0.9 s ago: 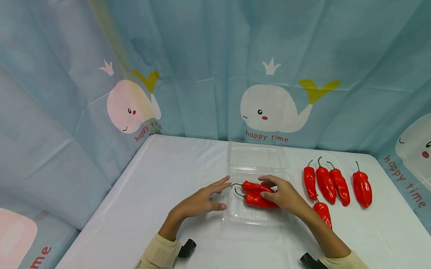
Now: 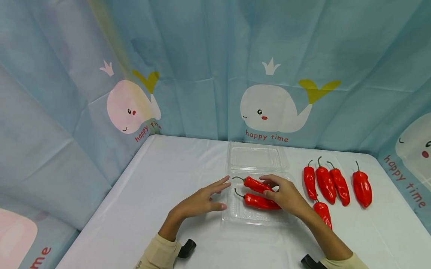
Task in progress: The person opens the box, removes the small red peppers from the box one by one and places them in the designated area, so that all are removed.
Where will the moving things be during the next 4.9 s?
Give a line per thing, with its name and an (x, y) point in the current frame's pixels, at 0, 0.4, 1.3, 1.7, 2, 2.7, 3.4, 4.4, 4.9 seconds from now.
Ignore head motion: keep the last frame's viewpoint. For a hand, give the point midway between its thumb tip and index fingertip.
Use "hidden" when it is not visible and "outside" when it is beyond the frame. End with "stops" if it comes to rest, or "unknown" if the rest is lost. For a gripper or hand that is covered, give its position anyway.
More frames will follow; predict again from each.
red pepper: (260, 187) (265, 184) (288, 189) (304, 194) (317, 202) (338, 217) (346, 228) stops
right hand: (259, 188) (264, 185) (288, 186) (304, 190) (318, 198) (339, 212) (351, 228) (350, 226) (349, 209)

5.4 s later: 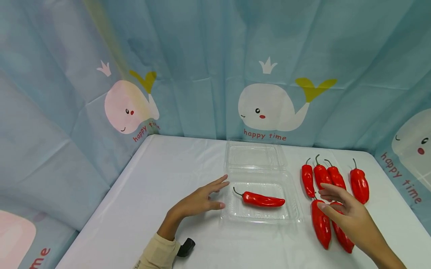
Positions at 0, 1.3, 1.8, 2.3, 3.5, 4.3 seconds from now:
red pepper: (263, 200) (263, 200) (263, 200) (260, 201) (266, 196) (303, 198)
right hand: (317, 196) (261, 193) (256, 194) (255, 201) (263, 191) (303, 190)

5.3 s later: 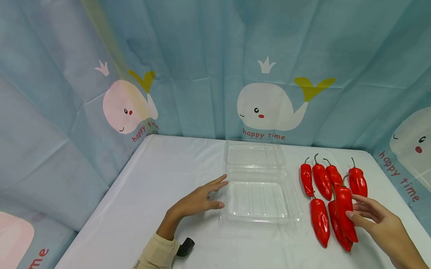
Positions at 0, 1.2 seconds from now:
red pepper: (345, 212) (360, 225)
right hand: (350, 204) (366, 222)

